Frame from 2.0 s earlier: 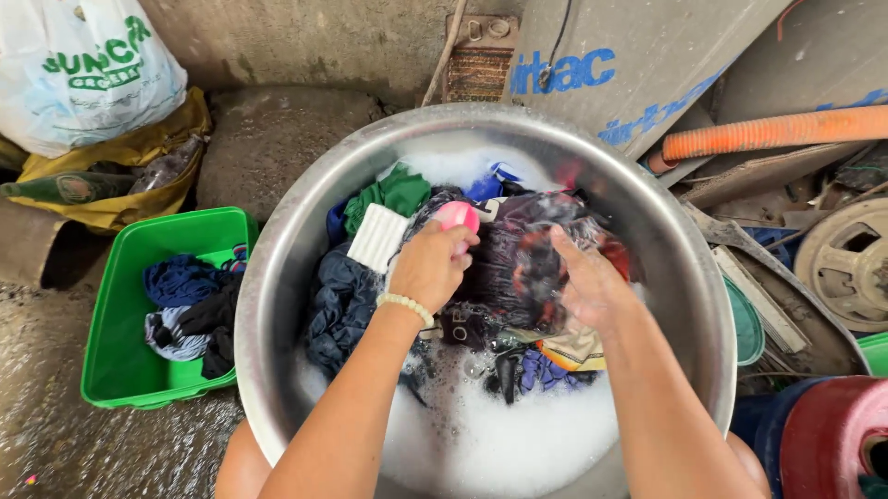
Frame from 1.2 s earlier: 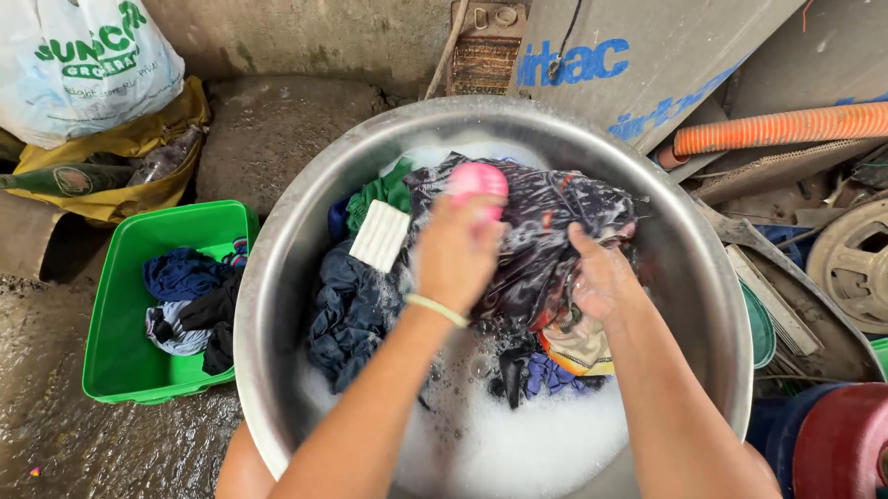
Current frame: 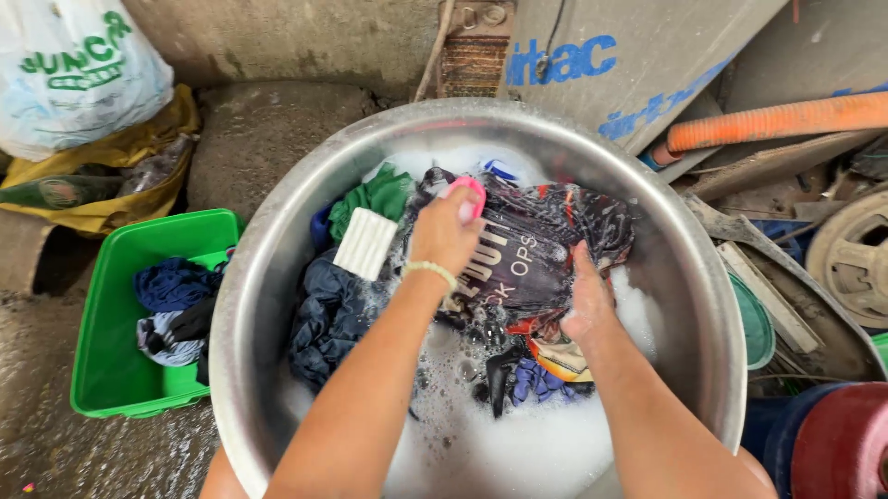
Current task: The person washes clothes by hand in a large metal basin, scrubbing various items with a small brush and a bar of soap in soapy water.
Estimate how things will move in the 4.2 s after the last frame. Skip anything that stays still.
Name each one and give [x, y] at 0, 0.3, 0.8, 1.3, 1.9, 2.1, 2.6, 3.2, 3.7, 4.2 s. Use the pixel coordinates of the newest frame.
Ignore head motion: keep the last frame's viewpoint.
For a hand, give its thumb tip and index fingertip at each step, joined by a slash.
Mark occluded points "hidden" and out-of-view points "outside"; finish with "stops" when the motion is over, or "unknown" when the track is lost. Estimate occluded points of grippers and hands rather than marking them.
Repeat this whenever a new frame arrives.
pink scrub brush: [466, 198] [527, 229] [538, 236] [535, 239] [482, 206] [475, 190] [483, 204] [576, 238] [565, 236] [575, 236]
dark Call of Duty printed shirt: [516, 256] [499, 232] [495, 236] [492, 238] [517, 253] [514, 250] [520, 253] [498, 246] stops
left hand: [479, 224]/[475, 205] [534, 260]/[534, 240] [553, 267]/[549, 242] [550, 270]/[544, 241] [493, 231]/[486, 207] [495, 218]/[490, 199] [500, 230]/[493, 215] [590, 270]/[590, 246] [566, 260]/[562, 240] [565, 258]/[562, 240]
right hand: [581, 242]/[561, 246] [579, 243]/[553, 243] [574, 242]/[544, 243] [569, 241]/[542, 245] [572, 241]/[549, 243] [569, 239]/[553, 244] [567, 243]/[554, 246] [573, 239]/[555, 240] [564, 236]/[549, 244] [559, 243]/[543, 245]

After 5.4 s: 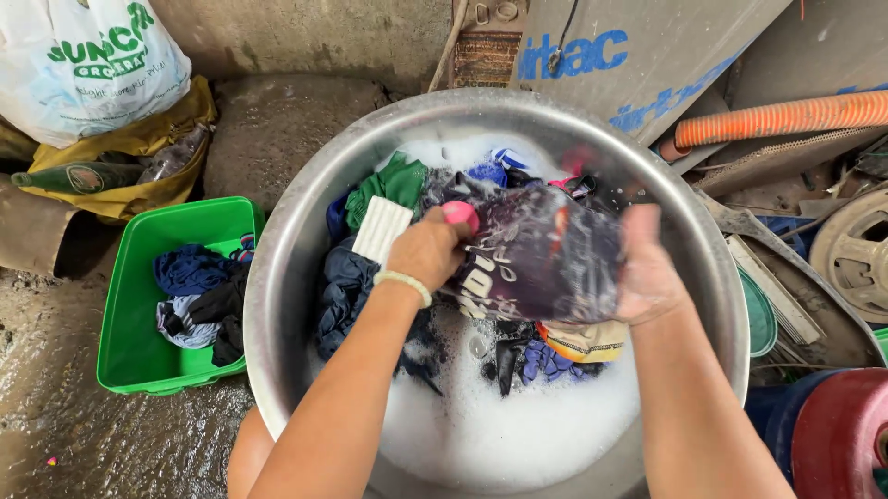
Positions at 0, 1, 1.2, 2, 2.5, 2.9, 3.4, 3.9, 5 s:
pink scrub brush: [459, 218] [491, 210] [583, 229] [487, 191] [494, 167] [486, 203] [539, 231] [566, 251] [584, 260]
dark Call of Duty printed shirt: [534, 256] [529, 240] [513, 234] [527, 237] [524, 230] [523, 234] [505, 217] [512, 229] [512, 228]
left hand: [457, 253]/[472, 231] [503, 225]/[500, 218] [589, 254]/[582, 234] [503, 207]/[495, 195] [514, 188]/[506, 169] [500, 225]/[495, 210] [544, 268]/[544, 241] [576, 289]/[575, 268] [578, 289]/[575, 274]
right hand: [664, 203]/[573, 205] [596, 225]/[573, 227] [596, 227]/[575, 224] [593, 224]/[582, 225] [580, 230]/[570, 233] [582, 227]/[569, 233] [587, 228]/[579, 229] [591, 225]/[567, 234] [587, 225]/[559, 233]

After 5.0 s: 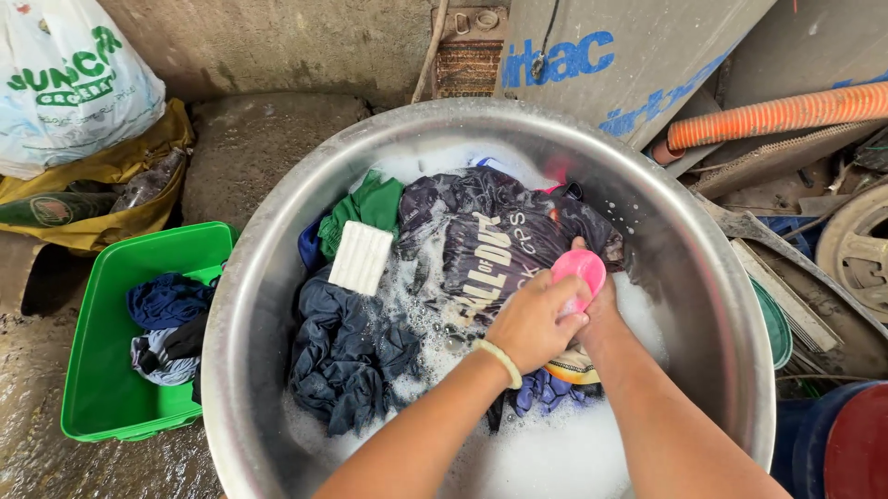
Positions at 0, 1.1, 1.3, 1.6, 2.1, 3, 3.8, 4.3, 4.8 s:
pink scrub brush: [577, 279] [560, 266] [460, 225] [551, 264] [535, 266] [432, 194] [416, 182] [455, 219] [459, 220]
left hand: [572, 312]/[569, 294] [569, 305]/[564, 282] [481, 251]/[473, 239] [557, 294]/[550, 274] [548, 295]/[544, 272] [441, 230]/[447, 212] [444, 215]/[443, 191] [475, 251]/[468, 245] [473, 248]/[467, 244]
right hand: [580, 238]/[551, 247] [575, 240]/[548, 245] [572, 240]/[548, 245] [573, 239]/[545, 244] [577, 240]/[550, 249] [579, 212]/[534, 221] [551, 220]/[547, 219] [564, 232]/[541, 234] [561, 238]/[543, 238]

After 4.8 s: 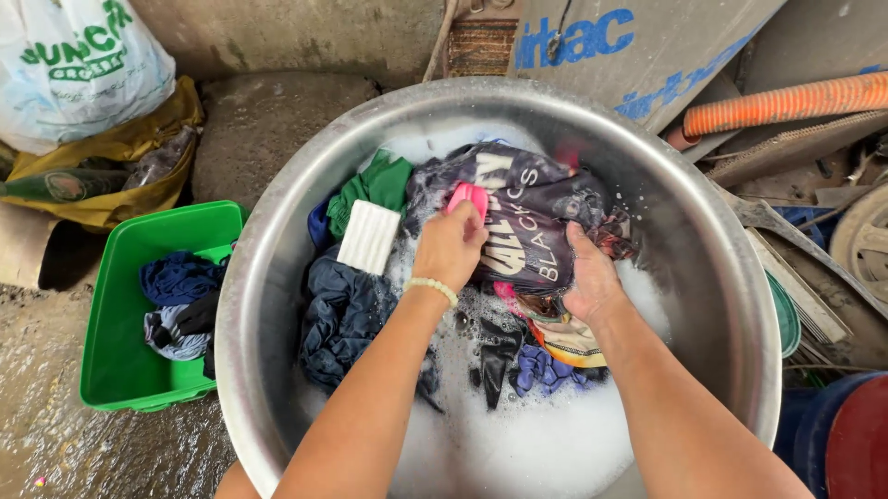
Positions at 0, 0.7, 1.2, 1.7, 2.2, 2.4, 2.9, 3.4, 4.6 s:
pink scrub brush: [469, 202] [545, 160] [503, 179] [448, 175] [395, 166] [524, 169] [482, 173] [489, 175] [442, 352]
dark Call of Duty printed shirt: [524, 222] [543, 239] [532, 236] [581, 208] [509, 233] [535, 265] [527, 234] [530, 236] [519, 233]
white ridged soap bar: [368, 237] [368, 237] [368, 237] [368, 237] [368, 237] [368, 237] [368, 237] [368, 237] [443, 194]
left hand: [483, 231]/[477, 227] [546, 198]/[540, 197] [507, 204]/[505, 194] [451, 226]/[456, 200] [423, 203]/[424, 178] [534, 214]/[541, 201] [497, 193]/[493, 194] [502, 197]/[498, 192] [464, 209]/[438, 169]
right hand: [572, 223]/[553, 223] [580, 220]/[547, 224] [551, 228]/[543, 219] [774, 176]/[634, 159] [566, 200]/[553, 197] [565, 202]/[547, 203] [586, 208]/[558, 208] [583, 210]/[560, 209] [578, 212]/[556, 209]

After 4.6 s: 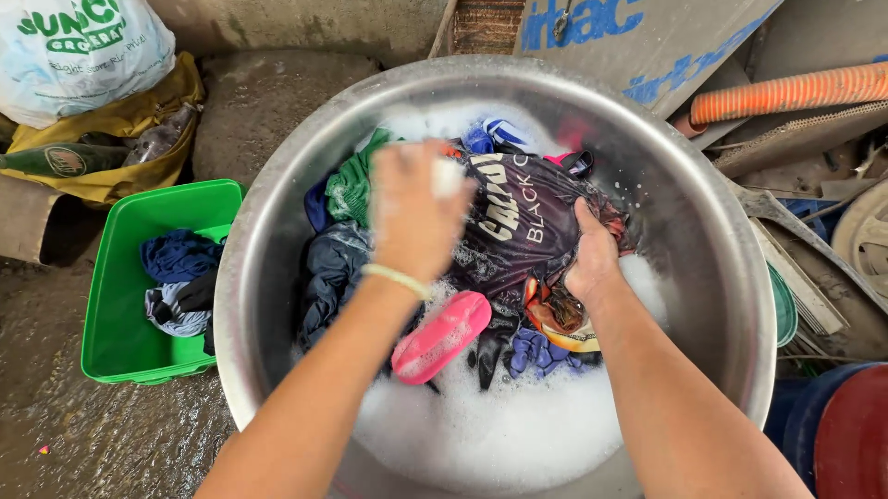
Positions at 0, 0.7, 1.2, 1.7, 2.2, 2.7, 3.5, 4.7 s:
pink scrub brush: [441, 337] [441, 337] [441, 337] [594, 209] [598, 186] [600, 205] [489, 186] [532, 225]
dark Call of Duty printed shirt: [520, 222] [541, 227] [514, 221] [493, 218] [489, 214] [491, 219] [530, 228] [487, 227]
white ridged soap bar: [444, 177] [374, 208] [335, 225] stops
left hand: [465, 194]/[440, 153] [534, 155]/[524, 129] [473, 286]/[446, 259] [603, 239]/[589, 180] [594, 207]/[567, 174] [612, 233]/[577, 206] [501, 203]/[469, 189] [548, 242]/[510, 225]
right hand: [580, 201]/[558, 198] [577, 199]/[551, 200] [578, 201]/[552, 204] [580, 206]/[559, 201] [588, 198]/[562, 193] [591, 204]/[564, 206] [583, 196]/[546, 205] [583, 216]/[553, 222]

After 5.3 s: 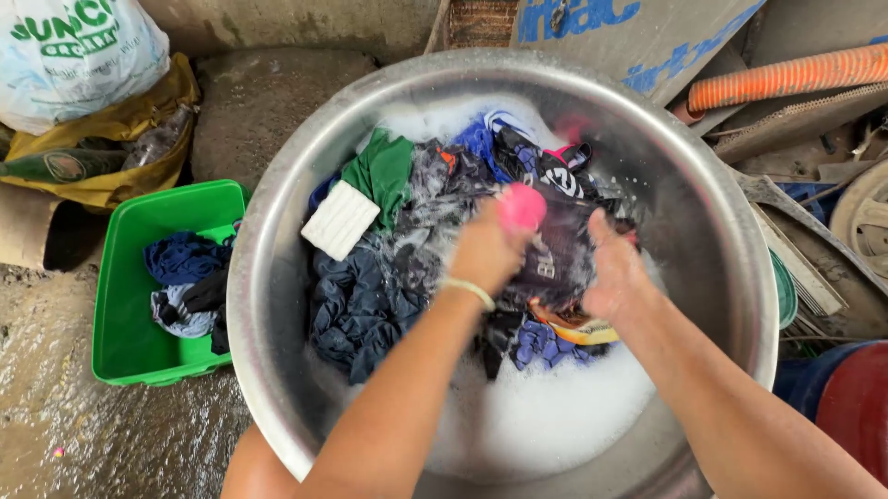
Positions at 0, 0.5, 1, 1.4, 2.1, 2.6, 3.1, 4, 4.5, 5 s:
pink scrub brush: [520, 209] [536, 215] [529, 216] [471, 204] [583, 205] [595, 188] [567, 168] [511, 139] [514, 141] [478, 185]
dark Call of Duty printed shirt: [541, 249] [546, 258] [544, 252] [521, 236] [497, 221] [493, 223] [483, 223] [533, 222] [536, 223] [513, 234]
left hand: [531, 228]/[495, 212] [551, 239]/[515, 220] [547, 233]/[510, 215] [487, 214]/[455, 205] [605, 225]/[566, 204] [607, 214]/[565, 195] [577, 202]/[541, 179] [528, 153]/[489, 137] [538, 147]/[499, 129] [491, 205]/[455, 189]
right hand: [594, 215]/[556, 228] [587, 213]/[553, 225] [602, 207]/[567, 213] [560, 230]/[561, 222] [589, 204]/[571, 204] [581, 205]/[569, 202] [597, 198]/[571, 208] [588, 205]/[574, 212] [586, 210]/[563, 212] [548, 204]/[535, 212]

